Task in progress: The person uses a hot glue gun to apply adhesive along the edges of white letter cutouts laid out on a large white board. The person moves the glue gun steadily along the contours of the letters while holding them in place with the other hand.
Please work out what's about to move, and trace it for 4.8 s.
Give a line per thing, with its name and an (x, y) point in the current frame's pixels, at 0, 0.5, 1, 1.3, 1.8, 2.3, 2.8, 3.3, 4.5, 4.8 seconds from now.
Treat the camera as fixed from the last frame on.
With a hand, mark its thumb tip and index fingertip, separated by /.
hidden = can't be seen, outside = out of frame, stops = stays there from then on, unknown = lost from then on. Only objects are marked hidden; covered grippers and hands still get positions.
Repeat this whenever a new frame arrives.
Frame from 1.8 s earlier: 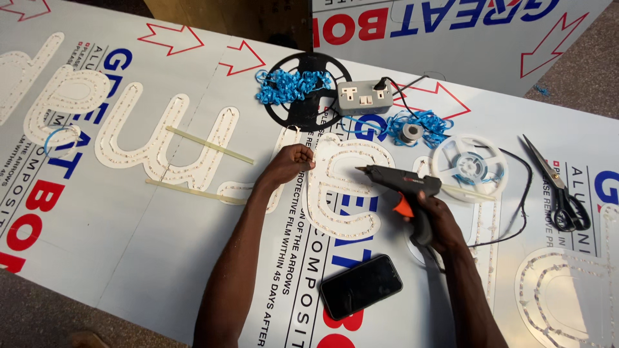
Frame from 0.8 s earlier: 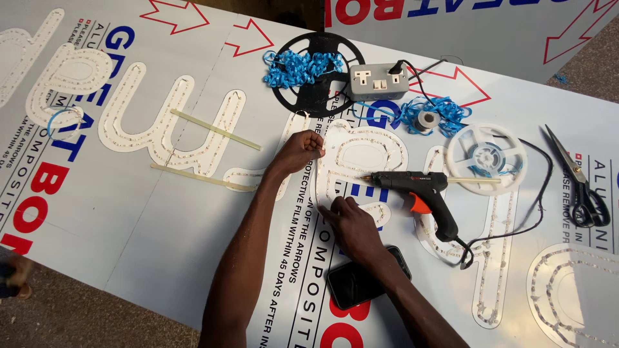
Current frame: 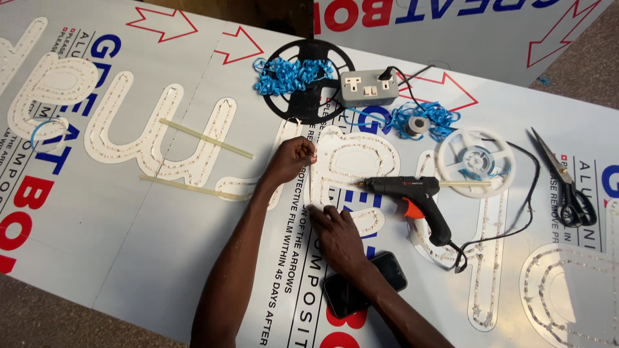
left hand: (315, 158)/(315, 151) (316, 160)/(316, 153) (322, 161)/(319, 156) (319, 158)/(317, 155) (317, 158)/(315, 154) (317, 157)/(316, 153) (319, 157)/(319, 153) (323, 157)/(317, 133) (328, 140)/(329, 138) (329, 139)/(333, 129)
right hand: (322, 229)/(310, 219) (321, 217)/(301, 201) (317, 214)/(306, 199) (316, 214)/(306, 199) (321, 204)/(311, 187) (322, 196)/(312, 176) (317, 204)/(307, 189) (319, 191)/(312, 176) (320, 193)/(314, 166) (320, 194)/(313, 167)

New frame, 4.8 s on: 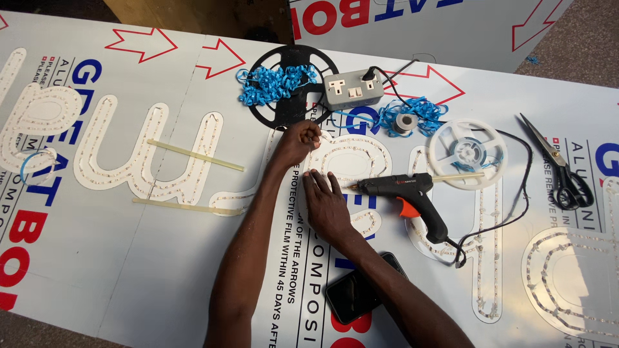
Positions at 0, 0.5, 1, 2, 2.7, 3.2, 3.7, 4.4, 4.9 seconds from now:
left hand: (319, 143)/(322, 134) (321, 141)/(317, 130) (317, 140)/(315, 135) (316, 140)/(318, 139) (319, 138)/(317, 133) (317, 140)/(318, 135) (316, 137)/(316, 128) (339, 180)/(344, 184) (285, 179)/(290, 195)
right hand: (314, 201)/(304, 174) (312, 201)/(304, 176) (309, 199)/(304, 175) (311, 198)/(305, 178) (331, 141)/(323, 136) (329, 149)/(324, 143) (352, 148)/(344, 129) (361, 202)/(350, 178) (418, 196)/(418, 188)

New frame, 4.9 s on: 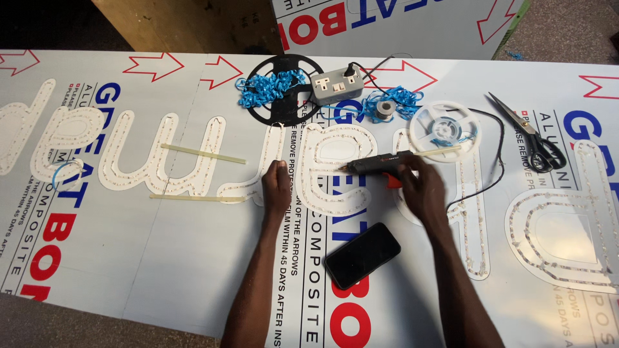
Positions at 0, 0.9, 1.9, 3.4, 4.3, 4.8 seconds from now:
black hot glue gun: (390, 165) (359, 169) (343, 187) (340, 158) (336, 159) (345, 142)
left hand: (281, 163)/(287, 177) (281, 151)/(279, 157) (280, 149)/(279, 157) (272, 151)/(279, 149) stops
right hand: (399, 165)/(400, 160) (354, 195)/(355, 186) (341, 202)/(352, 208) (334, 171)/(342, 177) (328, 173)/(338, 178) (336, 154)/(343, 159)

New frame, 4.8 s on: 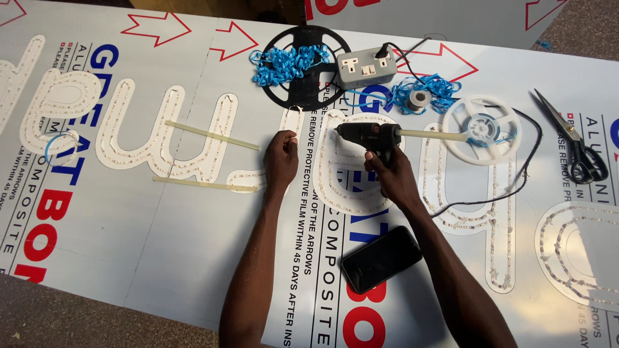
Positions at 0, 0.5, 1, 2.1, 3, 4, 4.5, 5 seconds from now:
black hot glue gun: (373, 137) (370, 128) (370, 128) (432, 177) (430, 190) (376, 184) (351, 172) (353, 163)
left hand: (293, 139)/(295, 136) (290, 139)/(295, 136) (292, 141)/(296, 137) (287, 155)/(282, 150) (266, 186)/(267, 182) (294, 202)/(299, 206) (262, 121)/(268, 118) (285, 113)/(278, 104)
right hand: (364, 150)/(369, 155) (360, 141)/(367, 146) (359, 140)/(366, 146) (418, 195)/(419, 186) (423, 205)/(419, 200) (363, 201)/(370, 193) (340, 186)/(347, 179) (342, 178)/(345, 173)

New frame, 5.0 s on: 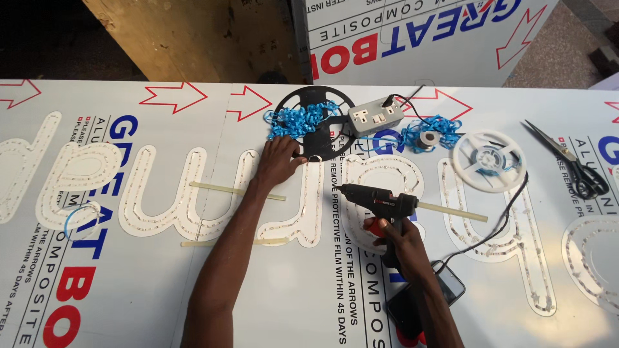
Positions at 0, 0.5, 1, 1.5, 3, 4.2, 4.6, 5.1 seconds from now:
black hot glue gun: (385, 203) (377, 199) (375, 193) (376, 193) (379, 194) (352, 222) (346, 222) (338, 221)
black plastic reel: (314, 123) (225, 123) (219, 123) stops
tangle of blue backing tape: (297, 120) (211, 129) (204, 132) stops
left hand: (305, 161)/(297, 154) (255, 151)/(243, 149) (313, 169)/(308, 160) (312, 166)/(317, 155) (319, 168)/(316, 159) (299, 206)/(302, 205) (302, 206)/(300, 203) (294, 218)/(297, 205)
right hand: (379, 219)/(377, 213) (371, 214)/(370, 209) (364, 207)/(364, 203) (366, 207)/(366, 203) (371, 207)/(368, 203) (344, 237)/(353, 241) (339, 235)/(350, 243) (332, 235)/(342, 240)

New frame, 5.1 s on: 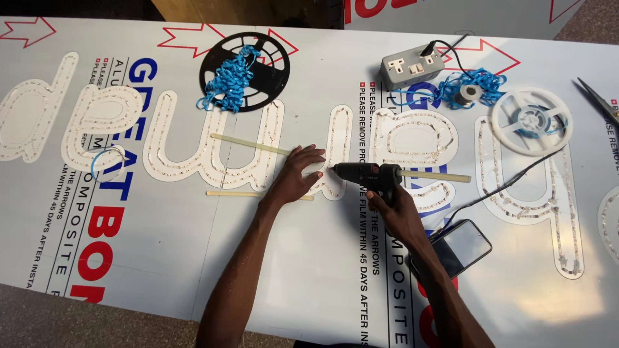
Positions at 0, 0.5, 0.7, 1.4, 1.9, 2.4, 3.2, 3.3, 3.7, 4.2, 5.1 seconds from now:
black hot glue gun: (371, 177) (371, 179) (367, 178) (368, 180) (391, 183) (379, 196) (372, 200) (372, 198) (376, 193) (387, 198) (362, 187)
left hand: (322, 174)/(325, 162) (321, 173)/(324, 162) (319, 172)/(326, 160) (319, 165)/(326, 159) (323, 148)/(321, 134) (303, 195)/(298, 195) (304, 191)/(298, 193) (303, 190)/(298, 193) (301, 189)/(298, 193) (300, 189)/(298, 190) (301, 190)/(304, 183)
right hand: (365, 191)/(374, 197) (369, 195)/(376, 199) (364, 193)/(370, 197) (363, 197)/(370, 197) (385, 201)/(389, 198) (372, 215)/(377, 214) (366, 217)/(375, 219) (368, 215)/(375, 218) (366, 209)/(381, 213) (378, 213)/(382, 209) (358, 201)/(367, 204)

